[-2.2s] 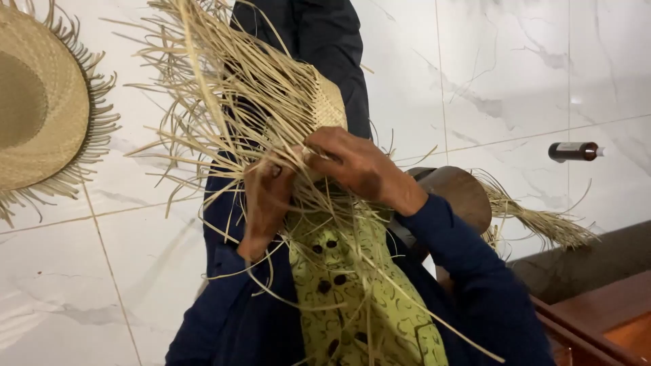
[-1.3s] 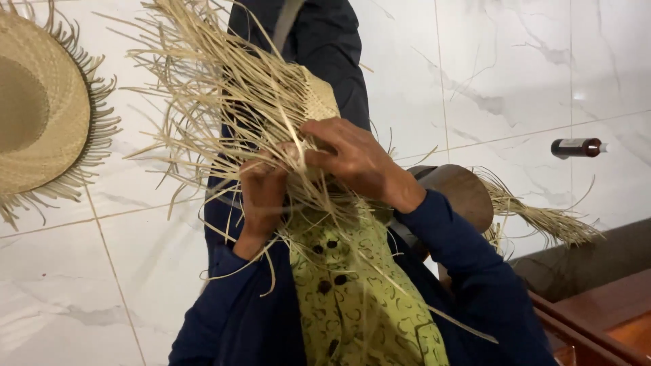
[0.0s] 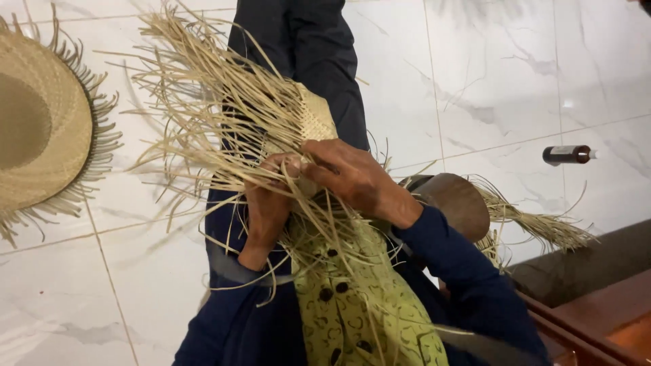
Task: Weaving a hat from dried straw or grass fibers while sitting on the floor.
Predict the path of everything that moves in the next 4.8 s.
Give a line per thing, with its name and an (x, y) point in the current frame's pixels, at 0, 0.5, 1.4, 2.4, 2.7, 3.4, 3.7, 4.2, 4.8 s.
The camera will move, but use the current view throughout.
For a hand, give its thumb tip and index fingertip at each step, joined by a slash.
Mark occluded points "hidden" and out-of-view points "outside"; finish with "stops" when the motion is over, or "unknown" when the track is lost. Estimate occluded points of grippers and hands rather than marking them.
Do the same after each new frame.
left hand: (294, 161)/(297, 159) (300, 163)/(306, 156) (305, 163)/(310, 163) (291, 157)/(301, 157) (278, 139)/(291, 146) (292, 139)/(284, 181) (305, 150)/(288, 181) (309, 130)/(307, 152) (307, 135)/(294, 138)
right hand: (310, 176)/(301, 166) (311, 158)/(301, 165) (318, 165)/(313, 166) (317, 163)/(319, 162) (323, 214)/(310, 231) (349, 201)/(364, 212) (314, 141)/(322, 143) (318, 152)/(324, 154) (320, 135)/(312, 135)

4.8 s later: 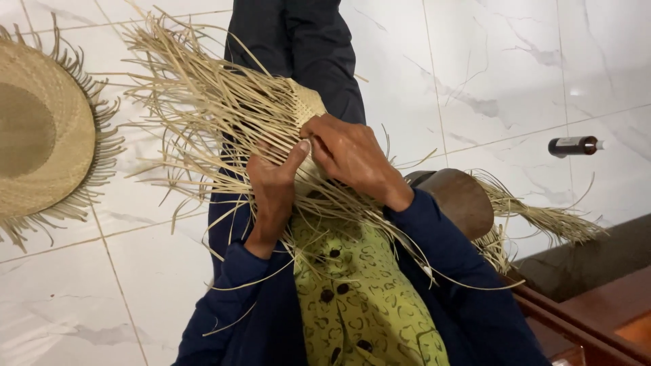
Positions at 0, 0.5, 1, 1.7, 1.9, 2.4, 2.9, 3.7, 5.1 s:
partly woven straw hat with long loose strands: (277, 124) (276, 124) (280, 126) (283, 129) (282, 127) (273, 130) (264, 135) (281, 119) (265, 114)
left hand: (303, 137)/(290, 140) (301, 141)/(289, 173) (276, 139)/(270, 160) (308, 145)/(296, 148) (308, 130)/(280, 167) (266, 193)/(267, 183) (268, 198)/(275, 199) (275, 170)/(274, 168) (271, 160)/(270, 161)
right hand: (314, 137)/(307, 137) (318, 141)/(314, 133) (265, 229)/(260, 218) (258, 240)/(250, 227) (258, 244)/(250, 231) (263, 237)/(258, 227) (272, 102)/(253, 102) (326, 62)/(307, 68) (283, 157)/(269, 159)

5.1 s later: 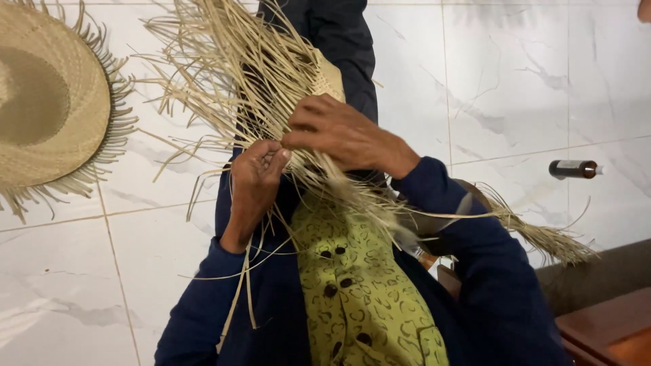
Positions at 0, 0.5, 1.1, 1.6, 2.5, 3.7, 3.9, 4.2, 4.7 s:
partly woven straw hat with long loose strands: (287, 102) (285, 97) (294, 99) (297, 100) (296, 103) (298, 108) (298, 107) (296, 100) (300, 107)
left hand: (287, 148)/(284, 150) (286, 144)/(284, 146) (295, 150)/(294, 158) (296, 150)/(294, 161) (282, 150)/(285, 165) (288, 145)/(293, 151) (296, 146)/(295, 153) (299, 145)/(300, 153) (297, 150)/(301, 147)
right hand: (299, 146)/(286, 146) (284, 147)/(283, 146) (301, 144)/(297, 141) (301, 147)/(300, 153) (304, 159)/(295, 149) (303, 164)/(304, 159) (300, 157)/(298, 154) (295, 135)/(288, 129) (305, 155)/(297, 146)

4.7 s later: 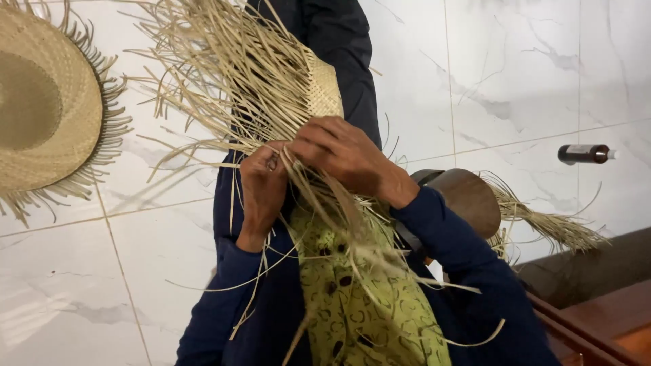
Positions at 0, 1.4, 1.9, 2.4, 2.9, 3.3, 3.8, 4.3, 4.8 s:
left hand: (290, 148)/(295, 145) (293, 147)/(298, 159) (299, 148)/(303, 159) (297, 143)/(300, 164) (297, 150)/(300, 158) (308, 148)/(303, 151) (297, 143)/(303, 149) (303, 142)/(304, 141) (307, 144)/(310, 142)
right hand: (297, 155)/(288, 146) (315, 143)/(286, 139) (310, 151)/(301, 160) (304, 130)/(300, 119) (316, 153)/(305, 138) (298, 142)/(299, 136) (319, 164)/(313, 148) (316, 151)/(307, 136) (314, 139)/(309, 140)

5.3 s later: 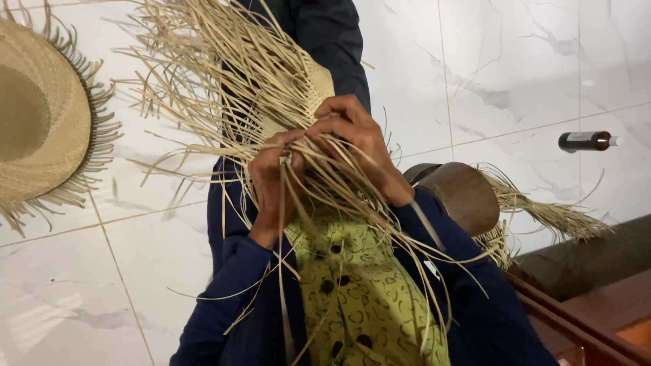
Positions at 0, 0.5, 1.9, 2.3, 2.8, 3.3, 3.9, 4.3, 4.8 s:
left hand: (307, 140)/(306, 137) (309, 150)/(302, 133) (309, 130)/(304, 145) (316, 131)/(311, 146) (137, 53)/(166, 62) (300, 116)/(294, 133) (317, 109)/(305, 105) (313, 129)/(302, 116) (313, 127)/(323, 117)
right hand: (315, 138)/(308, 132) (314, 136)/(310, 138) (312, 124)/(319, 128) (320, 185)/(310, 193) (363, 166)/(356, 207) (355, 188)/(350, 198) (323, 115)/(304, 102) (335, 116)/(336, 114) (330, 120)/(306, 119)

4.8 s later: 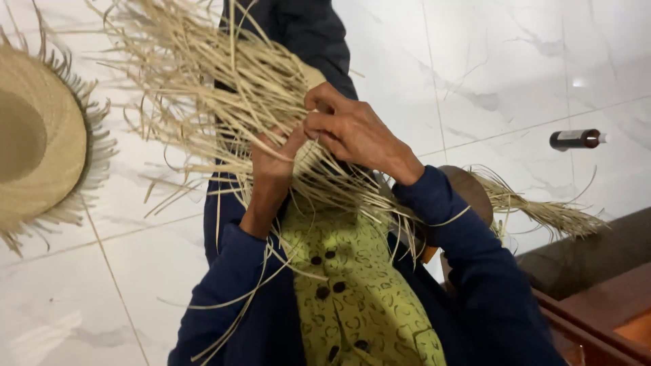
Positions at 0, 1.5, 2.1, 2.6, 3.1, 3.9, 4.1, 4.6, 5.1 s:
partly woven straw hat with long loose strands: (280, 110) (269, 119) (257, 116) (251, 115) (249, 113) (245, 115) (256, 113) stops
left hand: (303, 136)/(313, 125) (272, 175)/(268, 171) (270, 170)/(272, 169) (267, 165)/(267, 166) (268, 161)/(269, 164) (257, 153)/(264, 163) (269, 161)/(275, 166) (269, 156)/(269, 161) (271, 161)/(278, 158)
right hand: (319, 128)/(295, 128) (264, 214)/(259, 206) (311, 144)/(279, 144) (292, 142)/(271, 151) (298, 153)/(276, 149) (252, 146)/(260, 149) (277, 171)/(284, 168) (257, 149)/(260, 150) (268, 148)/(264, 133)

